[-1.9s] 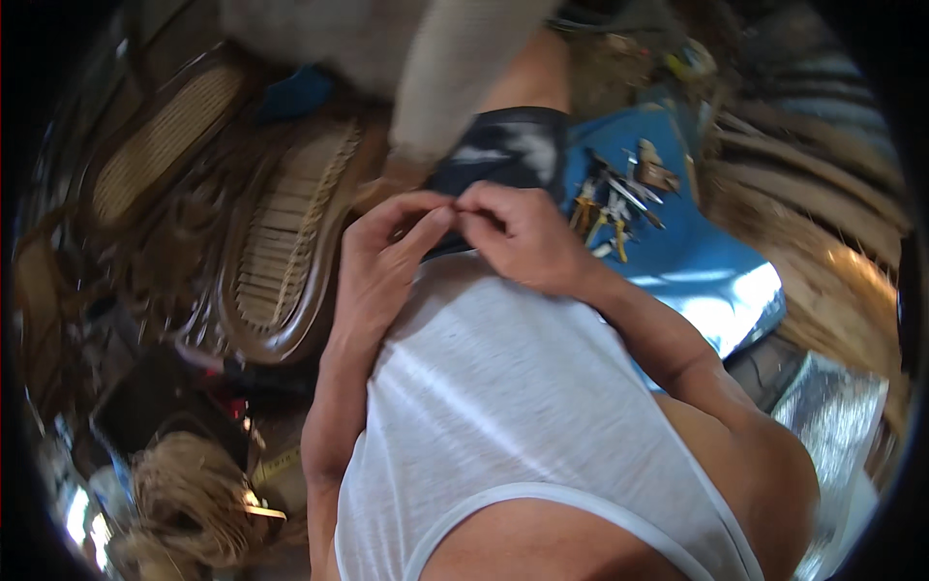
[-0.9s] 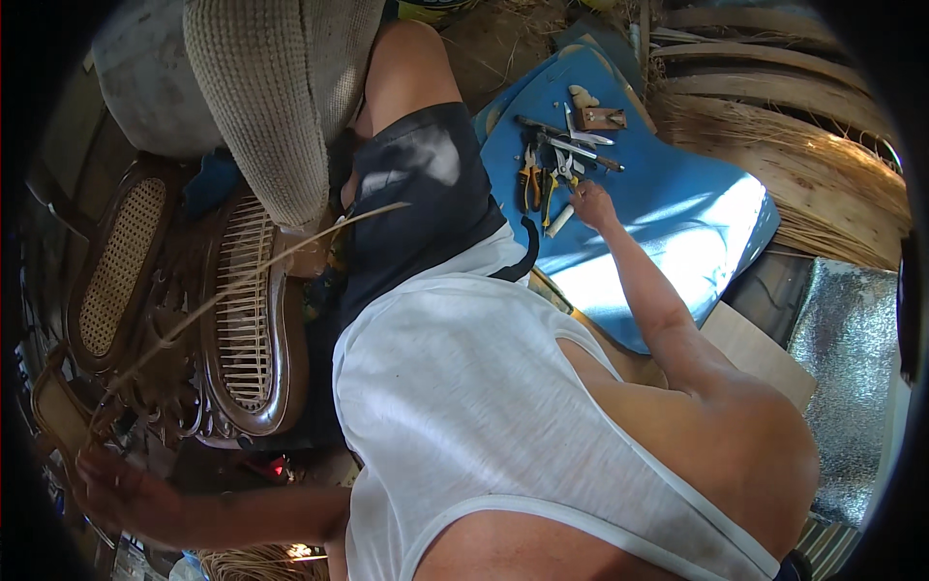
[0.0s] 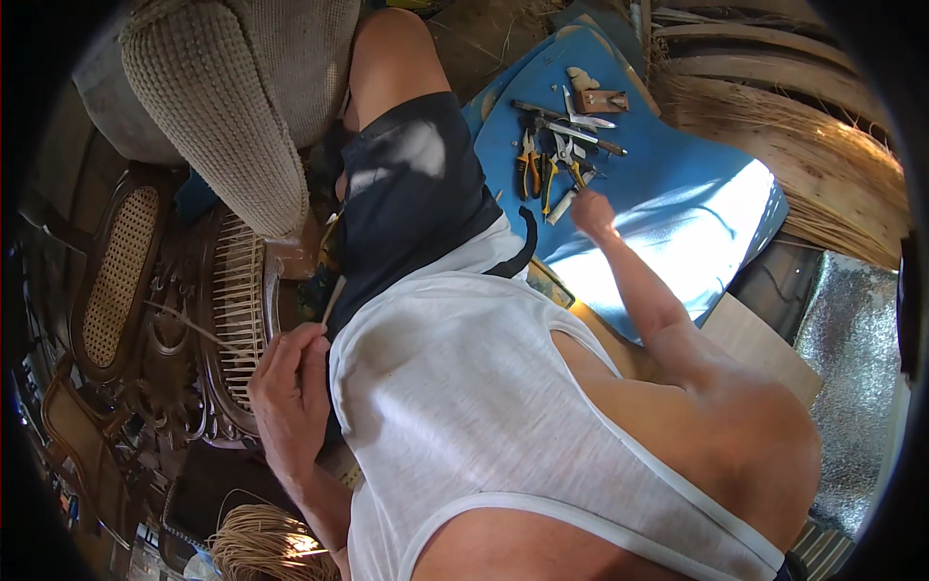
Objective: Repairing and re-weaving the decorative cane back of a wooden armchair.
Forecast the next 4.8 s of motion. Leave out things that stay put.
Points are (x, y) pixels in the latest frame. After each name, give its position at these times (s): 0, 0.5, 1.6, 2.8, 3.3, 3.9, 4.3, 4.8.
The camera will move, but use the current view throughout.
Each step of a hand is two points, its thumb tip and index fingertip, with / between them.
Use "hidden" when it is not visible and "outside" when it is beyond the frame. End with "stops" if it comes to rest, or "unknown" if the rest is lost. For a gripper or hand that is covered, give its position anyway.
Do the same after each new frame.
thin rattan cane strand: (215, 338) (182, 342) (212, 346) (229, 441) (178, 425) (201, 390) (140, 308) (166, 322)
white-handled knife: (568, 200) hidden (303, 303) (199, 151) (288, 274) (283, 251) (208, 219) (296, 289)
left hand: (316, 339)/(315, 324) (252, 351)/(265, 340) (246, 387)/(247, 373) (282, 441)/(287, 436) (184, 410)/(189, 396) (215, 424)/(205, 423) (238, 396)/(231, 386) (234, 382)/(238, 367)
right hand: (575, 200)/(584, 195) (606, 197)/(608, 192) (240, 370)/(239, 366) (86, 242)/(85, 247) (232, 385)/(236, 369) (194, 351)/(200, 357) (68, 238)/(87, 283) (228, 363)/(223, 353)

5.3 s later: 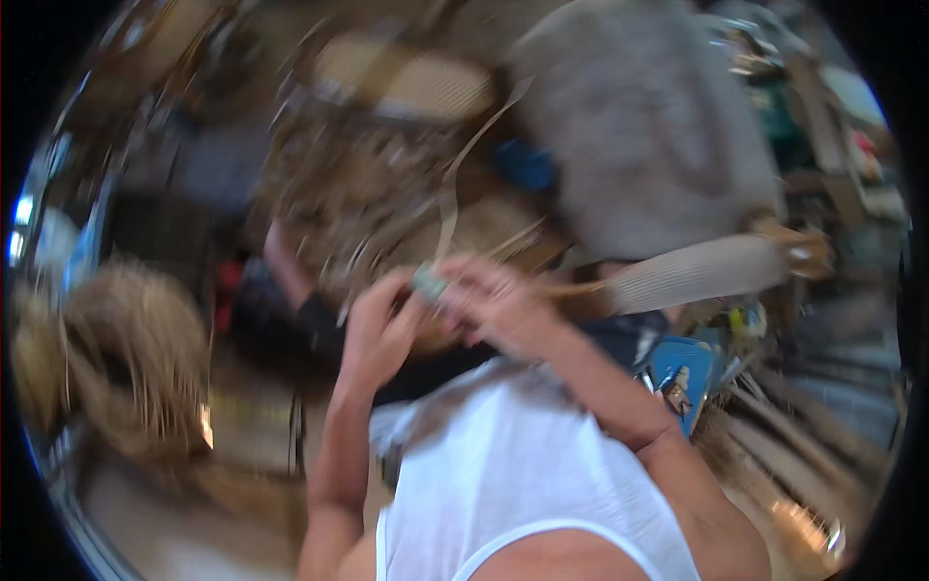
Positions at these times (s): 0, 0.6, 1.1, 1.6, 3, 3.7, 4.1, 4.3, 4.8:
thin rattan cane strand: (456, 167) (560, 179) (577, 311) (665, 366) (686, 316) (652, 347) (624, 355) (560, 332) (477, 287)
white-handled knife: (443, 295) (541, 283) (684, 363) (762, 400) (615, 374) (678, 382) (705, 386) (713, 404) (627, 416)
left hand: (420, 297)/(427, 288) (479, 292)/(477, 291) (497, 326)/(498, 319) (504, 353)/(504, 348) (604, 346)/(599, 341) (505, 368)/(505, 366) (427, 363)/(423, 363) (371, 338)/(368, 336) (297, 263)/(294, 262)
right hand: (446, 293)/(432, 274) (497, 292)/(490, 283) (679, 286)/(671, 280) (792, 379)/(784, 388) (621, 352)/(610, 337) (686, 351)/(681, 339) (717, 354)/(714, 346) (733, 368)/(732, 363) (626, 416)/(628, 413)

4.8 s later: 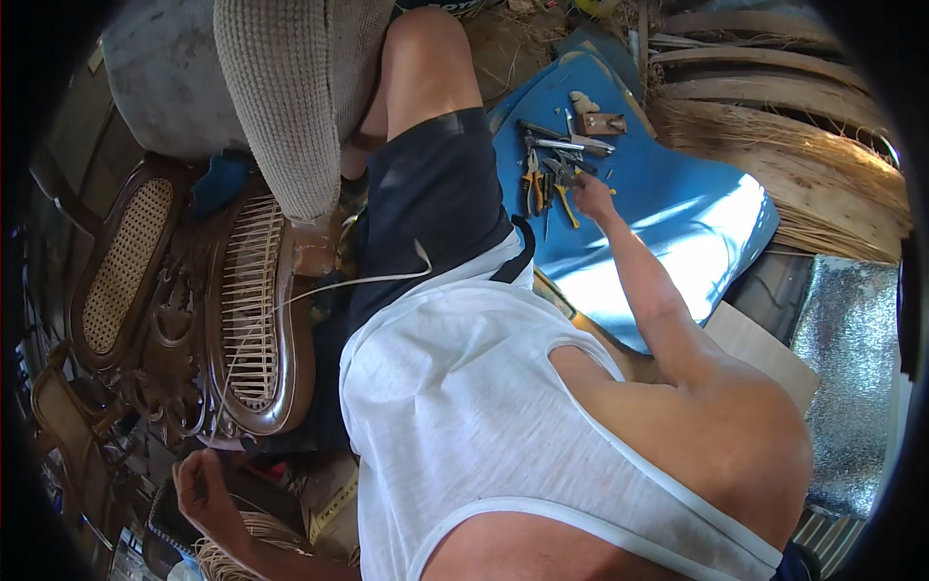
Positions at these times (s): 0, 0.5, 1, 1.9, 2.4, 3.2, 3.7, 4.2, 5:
thin rattan cane strand: (298, 296) (286, 301) (268, 310) (305, 349) (337, 268) (441, 239) (90, 338) (131, 463) (259, 210)
blue sponge cloth: (218, 184) (218, 184) (218, 184) (218, 184) (203, 190) (144, 198) (193, 169) (197, 193) (212, 185)
left hand: (205, 457)/(205, 458) (233, 464)/(218, 480) (265, 402)/(257, 397) (185, 362)/(185, 346) (196, 278)/(201, 277) (159, 211)/(165, 205) (88, 514)/(82, 508) unknown
right hand: (576, 184)/(576, 180) (555, 136)/(544, 136) (349, 337)/(360, 330) (308, 133)/(297, 135) (216, 189)/(186, 177) (152, 220)/(129, 181) (205, 164)/(184, 169) (208, 219)/(187, 195) (563, 53)/(569, 51)

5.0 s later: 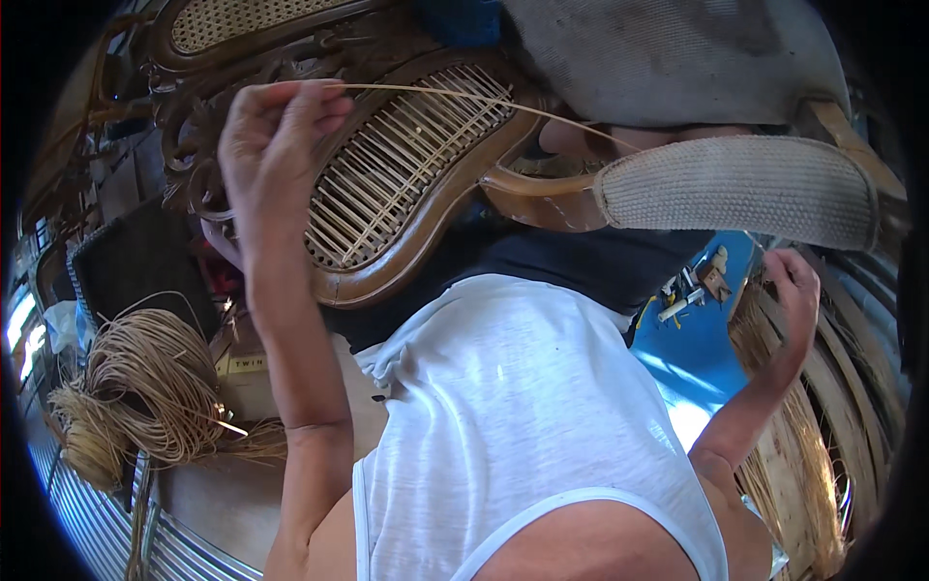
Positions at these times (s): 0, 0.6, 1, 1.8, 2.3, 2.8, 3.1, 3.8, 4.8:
thin rattan cane strand: (530, 110) (684, 259) (659, 248) (638, 238) (630, 243) (741, 276) (747, 254) (759, 192) (520, 57)
left hand: (315, 81)/(314, 80) (595, 119)/(592, 118) (547, 106)/(565, 134) (537, 105)/(548, 106) (550, 112)/(567, 126) (620, 144)/(603, 153) (591, 111)/(599, 141) (674, 130)/(674, 121) (498, 97)/(534, 75)
right hand: (769, 258)/(769, 256) (629, 149)/(625, 130) (708, 277)/(704, 271) (687, 279)/(687, 276) (684, 281)/(686, 269) (797, 261)/(798, 256) (765, 181)/(772, 178) (753, 181)/(761, 178) (563, 77)/(551, 79)

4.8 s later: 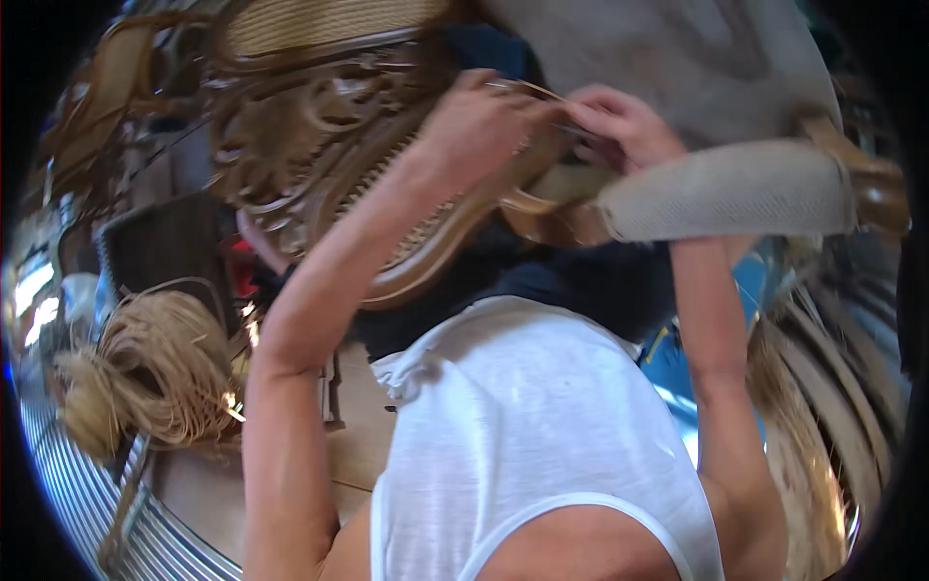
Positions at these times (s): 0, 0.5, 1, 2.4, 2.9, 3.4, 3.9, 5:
thin rattan cane strand: (540, 89) hidden hidden (348, 95) (566, 69) (567, 72) (578, 86) (579, 94)
flat pointed metal blade: (504, 89) (321, 105) (380, 97) (257, 134) (483, 102) (491, 110) (507, 137) hidden
left hand: (520, 124)/(552, 105) (335, 112)/(337, 95) (419, 79)/(411, 87) (308, 138)/(314, 142) (501, 126)/(493, 133) (489, 119)/(490, 137) (494, 137)/(486, 136) (503, 118)/(506, 118)
right hand: (576, 107)/(567, 110) (411, 24)/(410, 30) (425, 54)/(425, 57) outside (509, 121)/(507, 121) (535, 119)/(527, 118) (541, 128)/(536, 125) (544, 134)/(540, 128)

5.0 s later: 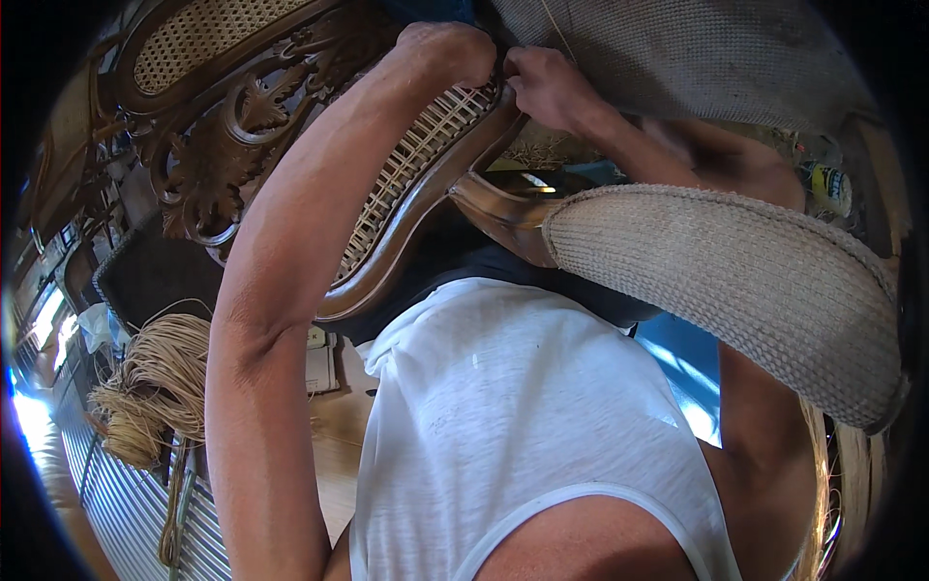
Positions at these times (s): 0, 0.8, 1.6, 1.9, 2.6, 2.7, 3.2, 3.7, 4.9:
thin rattan cane strand: (557, 29) (576, 36) (579, 39) stops
left hand: (455, 75)/(465, 71) (475, 71)/(469, 74) (445, 62)/(449, 59) (449, 69)/(461, 67) (455, 71)/(456, 65) (453, 70)/(454, 65) (451, 68)/(449, 66) (451, 69)/(451, 69) (443, 62)/(435, 63)

